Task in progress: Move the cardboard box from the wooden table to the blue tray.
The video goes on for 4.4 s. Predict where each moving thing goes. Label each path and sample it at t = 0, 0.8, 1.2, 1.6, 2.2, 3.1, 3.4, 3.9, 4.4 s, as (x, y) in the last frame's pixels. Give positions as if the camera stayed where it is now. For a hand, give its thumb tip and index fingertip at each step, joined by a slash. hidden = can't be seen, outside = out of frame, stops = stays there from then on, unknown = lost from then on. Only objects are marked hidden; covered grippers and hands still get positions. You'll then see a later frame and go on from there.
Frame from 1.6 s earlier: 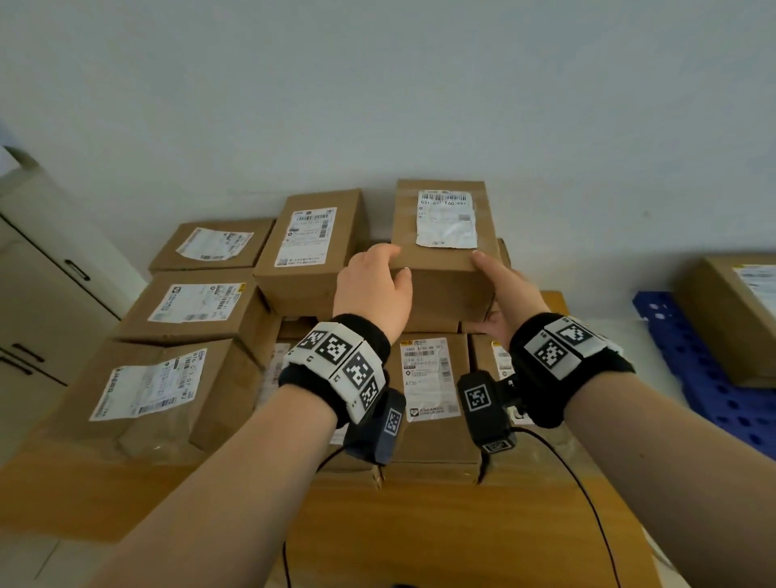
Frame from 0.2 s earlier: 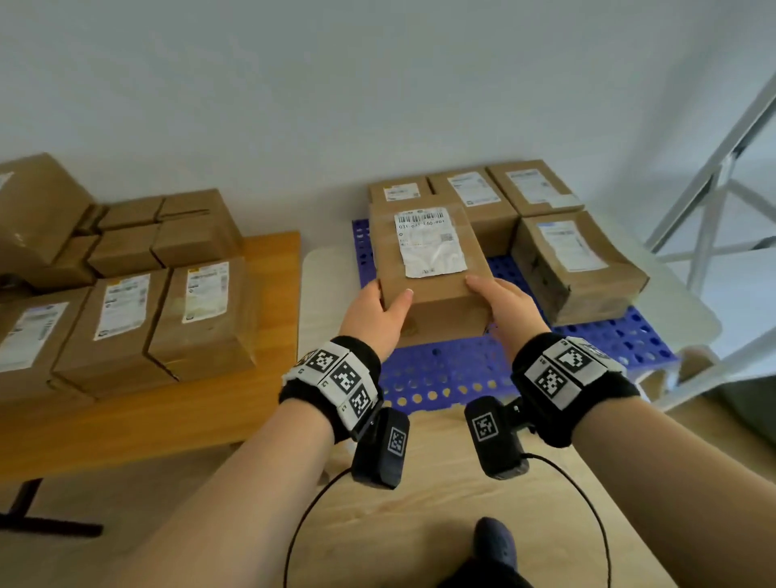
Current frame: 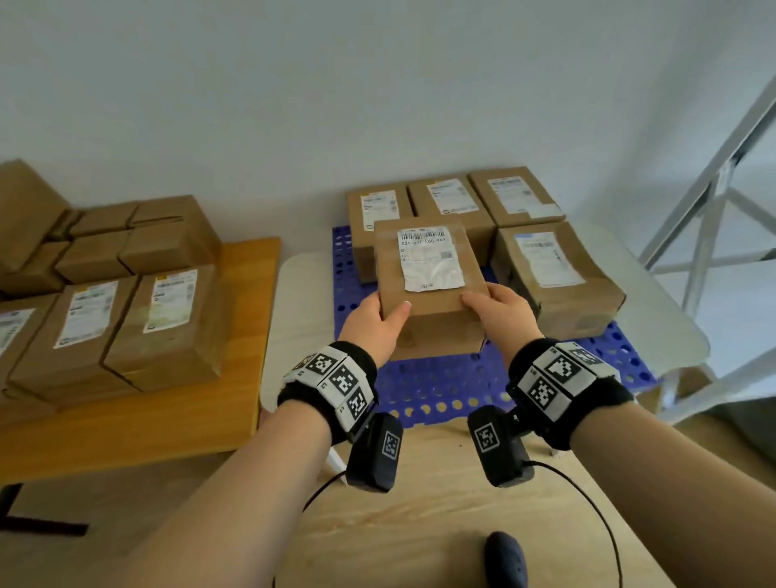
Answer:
cardboard box with wrinkled white label: (428, 281) (472, 286) stops
left hand: (407, 297)/(401, 291) (465, 307)/(433, 289) (487, 314)/(440, 277) (486, 314)/(442, 277) (488, 315)/(441, 278) (432, 291)/(393, 264) (336, 309)/(302, 282) outside outside
right hand: (463, 291)/(466, 285) (525, 289)/(525, 273) (521, 291)/(523, 275) (520, 293)/(522, 275) (520, 293)/(522, 275) (474, 271)/(466, 261) (377, 280)/(366, 275) (50, 311)/(40, 306) outside

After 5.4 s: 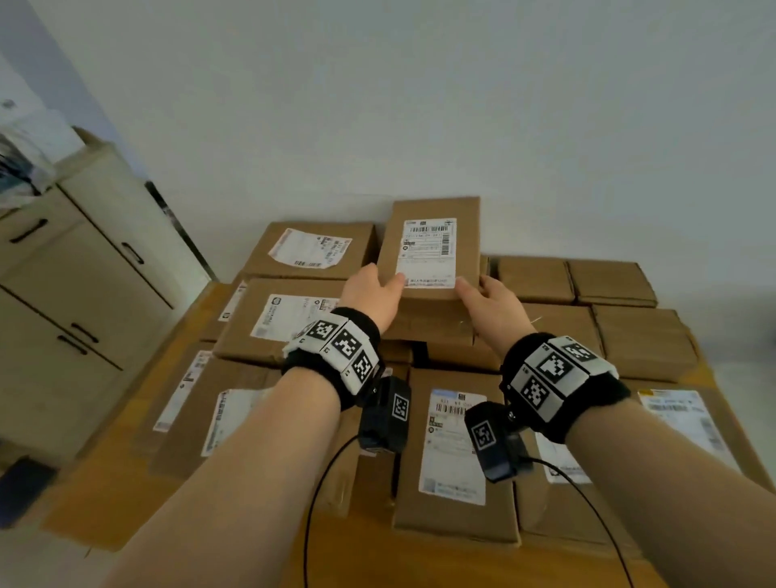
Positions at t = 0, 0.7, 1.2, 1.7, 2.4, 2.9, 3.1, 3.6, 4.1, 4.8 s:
cardboard box with flat barcode label: (430, 264) (620, 285) outside outside outside outside outside outside outside outside
left hand: (400, 269)/(389, 276) (600, 305)/(579, 310) outside outside outside outside outside outside outside outside
right hand: (455, 274)/(463, 274) (711, 317)/(679, 297) outside outside outside outside outside outside outside outside

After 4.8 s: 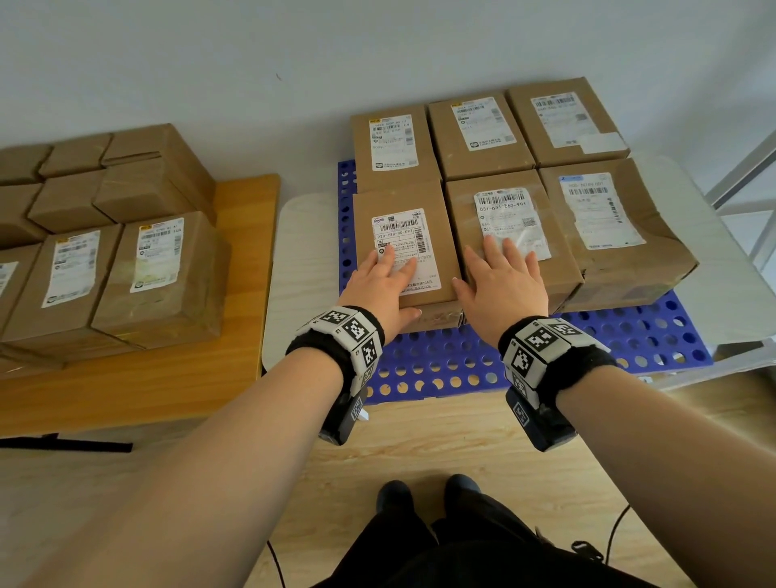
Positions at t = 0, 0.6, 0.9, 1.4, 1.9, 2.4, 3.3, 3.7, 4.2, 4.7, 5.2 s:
dented taped cardboard box: outside outside outside outside outside outside outside outside outside (169, 172) (327, 73)
left hand: (419, 306)/(411, 251) (417, 290)/(405, 248) (371, 267)/(348, 227) (93, 310)/(63, 273) outside outside outside outside outside (69, 163)/(123, 167) (262, 93)/(269, 117)
right hand: (454, 273)/(467, 240) (454, 274)/(468, 241) (420, 265)/(430, 226) (173, 290)/(178, 244) outside outside outside outside outside/(29, 283) (195, 202)/(232, 151) (337, 51)/(422, 93)

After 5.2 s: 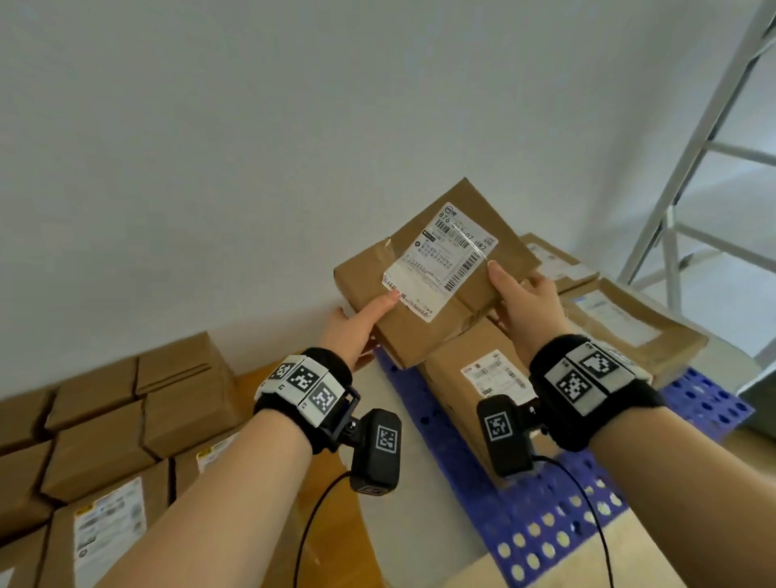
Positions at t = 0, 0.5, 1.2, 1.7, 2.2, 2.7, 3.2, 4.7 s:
dented taped cardboard box: (436, 269) (459, 235) (439, 272) (437, 275) (439, 274) (440, 275) (442, 275) (412, 289)
left hand: (396, 293)/(369, 308) (446, 258)/(415, 290) (439, 293)/(432, 310) (435, 290)/(421, 309) (439, 292)/(436, 307) (433, 288)/(436, 309) (433, 288)/(437, 309) outside
right hand: (482, 258)/(511, 270) (489, 235)/(479, 241) (473, 262)/(466, 259) (469, 262)/(462, 262) (470, 263)/(464, 261) (472, 263)/(464, 264) (474, 262)/(468, 264) (76, 507)/(52, 504)

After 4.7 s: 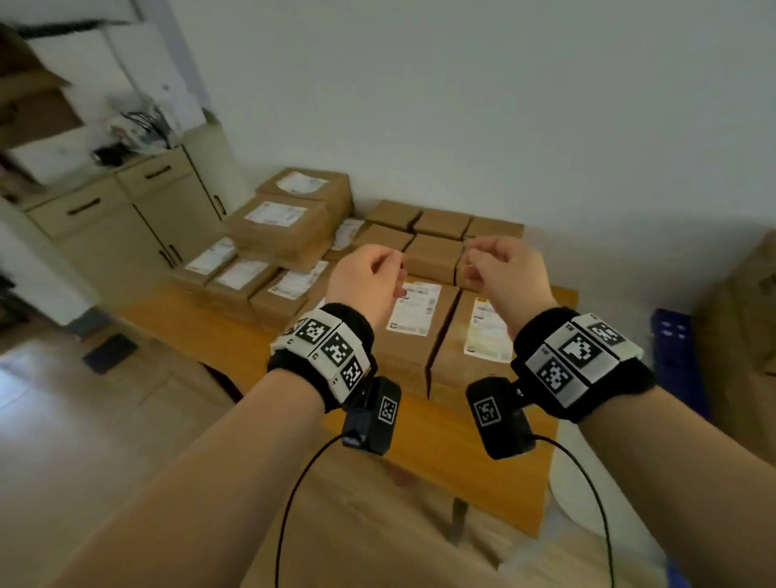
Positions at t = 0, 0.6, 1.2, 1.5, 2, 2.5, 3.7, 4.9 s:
cardboard box with yellow-cornered label: (279, 228) (279, 228) (275, 220) (279, 222) (315, 188) (452, 207) outside outside
left hand: (394, 249)/(406, 256) (262, 201)/(272, 205) (256, 209)/(240, 204) (257, 212)/(254, 213) (287, 182)/(287, 183) (403, 204)/(378, 195) outside outside
right hand: (473, 252)/(464, 243) (327, 201)/(323, 198) (294, 211)/(319, 216) (292, 218)/(311, 225) (340, 194)/(362, 192) (503, 223)/(527, 220) outside outside

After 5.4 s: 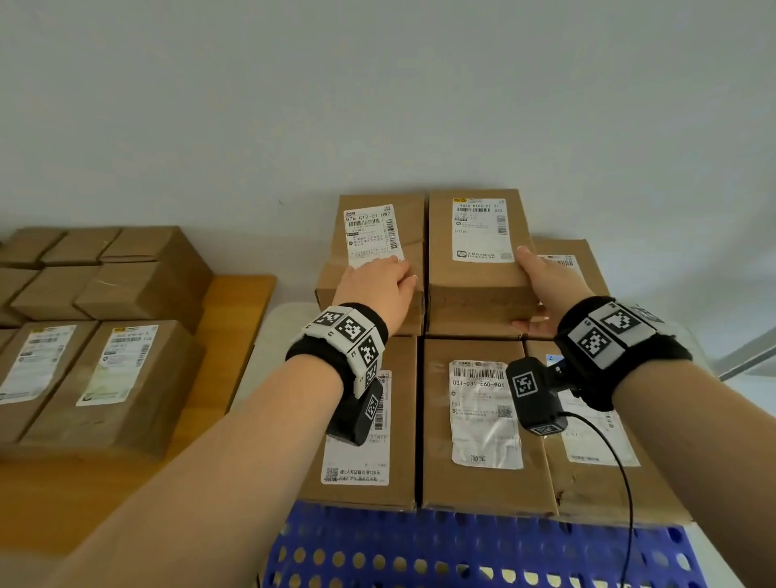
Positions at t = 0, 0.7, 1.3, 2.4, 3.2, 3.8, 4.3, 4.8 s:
cardboard box with yellow-cornered label: (480, 255) (479, 257) (477, 256) (461, 275) hidden hidden hidden hidden
left hand: (411, 273)/(404, 273) (414, 277)/(409, 263) (416, 277)/(409, 259) (202, 297)/(209, 268) outside outside outside outside
right hand: (515, 247)/(513, 267) (513, 252)/(515, 269) (485, 258)/(510, 233) (294, 275)/(289, 246) outside outside outside outside

